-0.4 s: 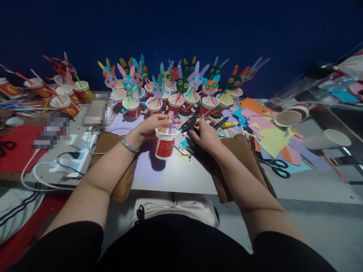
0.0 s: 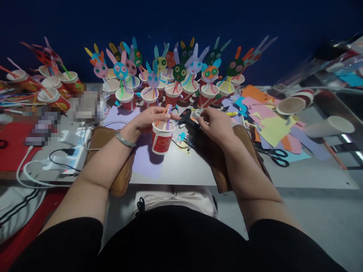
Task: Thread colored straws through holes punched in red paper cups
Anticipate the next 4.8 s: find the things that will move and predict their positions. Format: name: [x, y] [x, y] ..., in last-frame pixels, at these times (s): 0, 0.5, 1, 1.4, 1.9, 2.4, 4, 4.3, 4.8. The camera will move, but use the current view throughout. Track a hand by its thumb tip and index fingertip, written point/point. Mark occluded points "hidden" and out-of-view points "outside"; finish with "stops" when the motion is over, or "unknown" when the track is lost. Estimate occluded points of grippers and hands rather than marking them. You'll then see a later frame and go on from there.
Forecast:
yellow paper bunny face with blue ears: [183, 144] [183, 144] [183, 144] [183, 144] [183, 144] [175, 147] [196, 95] [181, 101] [175, 104]
right hand: [198, 118]/[199, 117] [188, 128]/[186, 129] [193, 133]/[192, 132] [191, 145]/[190, 145] [188, 146]/[190, 146] [183, 160]/[185, 157] [201, 101]/[199, 86] [186, 99]/[192, 102] [180, 106]/[187, 110]

